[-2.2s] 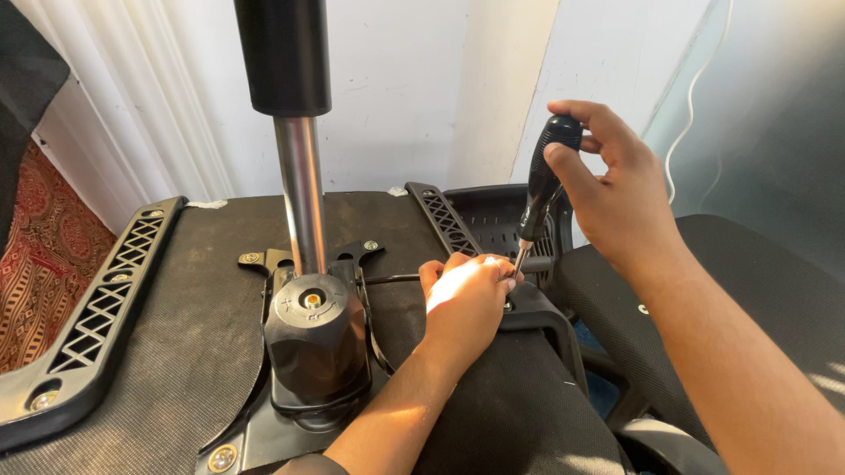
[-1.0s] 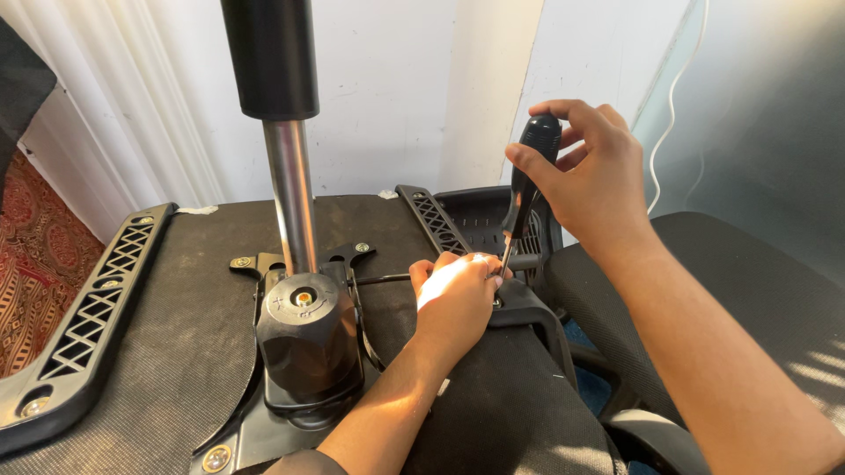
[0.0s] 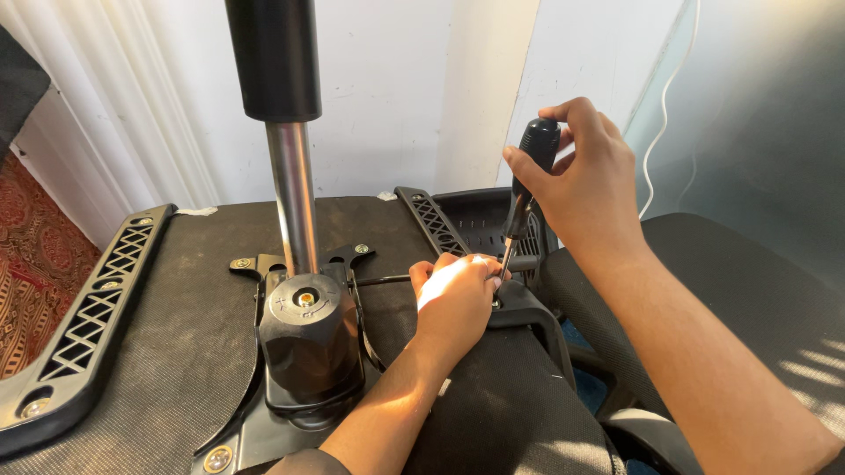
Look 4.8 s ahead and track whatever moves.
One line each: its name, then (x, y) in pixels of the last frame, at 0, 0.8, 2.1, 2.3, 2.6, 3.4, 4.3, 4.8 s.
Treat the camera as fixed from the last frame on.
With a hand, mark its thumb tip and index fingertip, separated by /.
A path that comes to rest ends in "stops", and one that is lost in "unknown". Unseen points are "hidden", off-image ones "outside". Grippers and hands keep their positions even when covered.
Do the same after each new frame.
right hand: (511, 157)/(547, 126) (524, 156)/(518, 115) (510, 170)/(535, 130) (522, 159)/(574, 141) (540, 167)/(550, 128) (521, 163)/(527, 115) (527, 154)/(529, 120) (515, 172)/(536, 121)

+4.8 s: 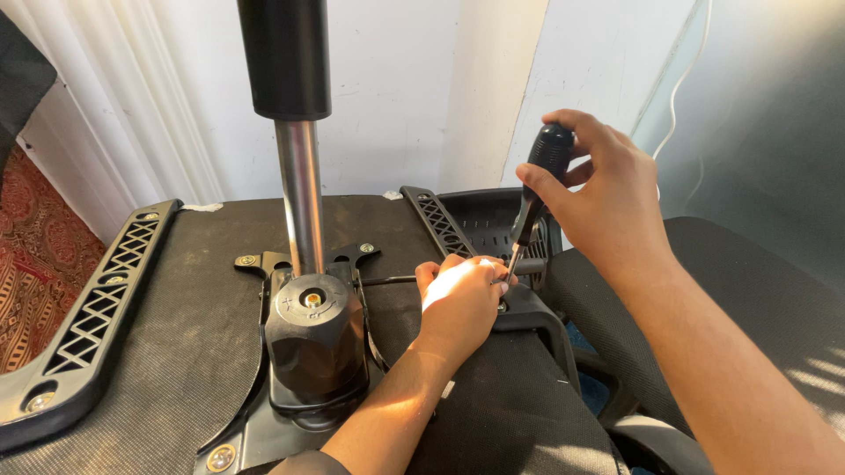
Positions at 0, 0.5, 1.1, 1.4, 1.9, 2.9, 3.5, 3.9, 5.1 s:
black-handled screwdriver: (532, 199) (528, 199) (528, 197) (518, 195) (518, 194) (512, 198) (534, 199) (519, 196) (527, 194)
right hand: (524, 171)/(547, 120) (525, 171)/(544, 110) (511, 159)/(551, 131) (516, 151)/(531, 123) (515, 173)/(517, 111) (503, 151)/(518, 126) (520, 157)/(562, 145) (523, 159)/(527, 95) (529, 169)/(518, 113)

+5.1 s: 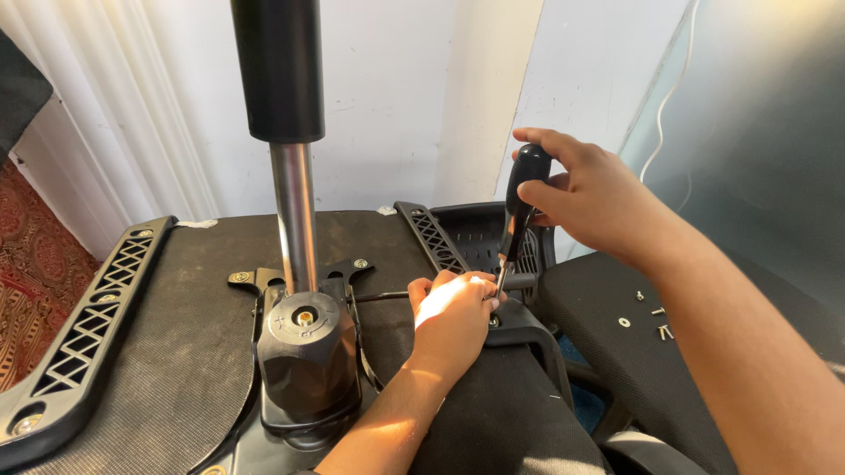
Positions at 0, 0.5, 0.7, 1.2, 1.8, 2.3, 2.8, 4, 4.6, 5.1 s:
right hand: (519, 189)/(508, 134) (516, 188)/(539, 153) (536, 187)/(536, 142) (506, 176)/(528, 146) (515, 177)/(513, 139) (523, 171)/(560, 163) (511, 184)/(510, 147) (505, 201)/(492, 144) (497, 192)/(507, 141) (521, 178)/(559, 148)

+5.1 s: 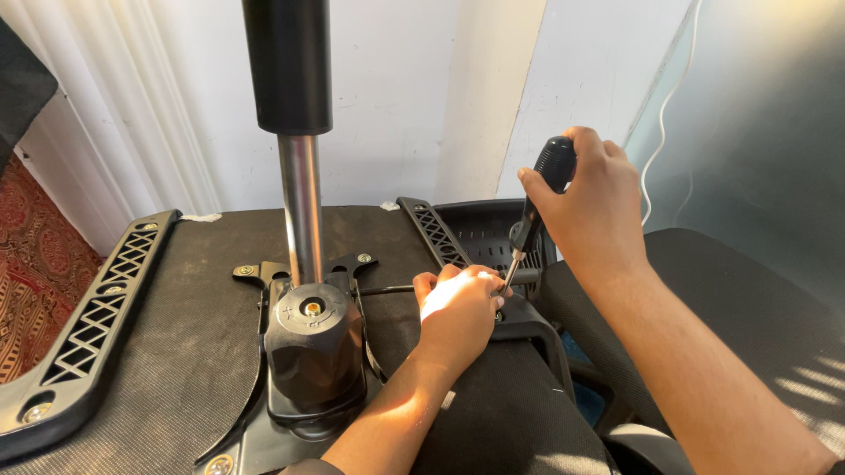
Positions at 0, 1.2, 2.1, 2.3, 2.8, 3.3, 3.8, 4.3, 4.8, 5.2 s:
black-handled screwdriver: (533, 208) (508, 204) (515, 206) (515, 207) (522, 205) (515, 207) (515, 205) (510, 206) (525, 206) (524, 205)
right hand: (525, 173)/(563, 143) (497, 177)/(508, 134) (518, 167)/(533, 136) (514, 176)/(516, 120) (510, 168)/(531, 137) (511, 187)/(520, 126) (490, 185)/(520, 127) (500, 181)/(503, 140) (515, 165)/(551, 139) (529, 172)/(530, 131)

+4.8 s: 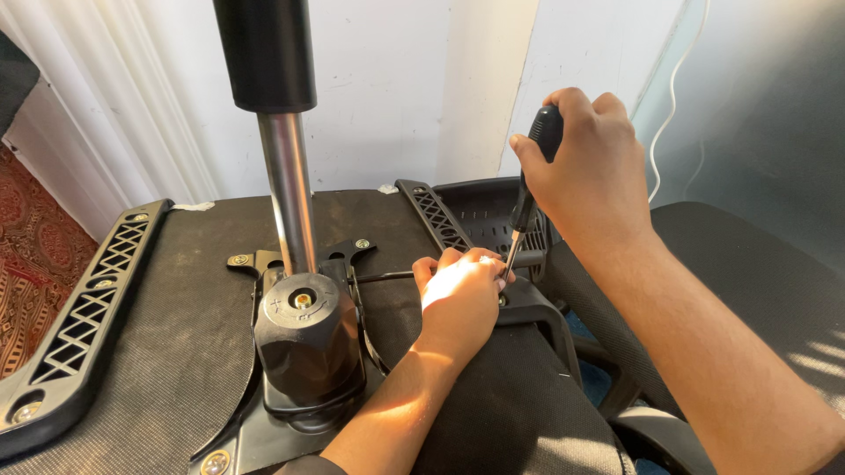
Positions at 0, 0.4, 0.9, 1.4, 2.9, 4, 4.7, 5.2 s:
right hand: (516, 139)/(555, 110) (532, 147)/(533, 102) (514, 149)/(555, 116) (515, 165)/(512, 114) (524, 152)/(537, 92) (520, 120)/(517, 117) (550, 85)/(545, 123) (535, 89)/(531, 127)

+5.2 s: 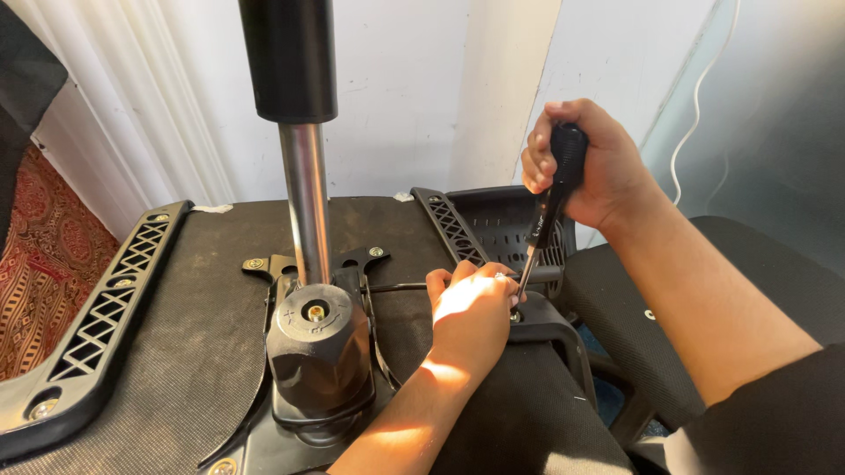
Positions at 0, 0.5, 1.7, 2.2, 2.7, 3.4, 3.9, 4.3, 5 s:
black-handled screwdriver: (551, 199) (569, 213) (542, 203) (549, 200) (547, 204) (540, 206) (545, 208) (536, 215) (548, 217)
right hand: (557, 104)/(551, 142) (585, 121)/(580, 159) (546, 105)/(541, 142) (589, 99)/(561, 137) (580, 142)/(547, 139) (535, 199)/(534, 132) (524, 200)/(559, 135) (523, 193)/(532, 135) (536, 186)/(547, 148)

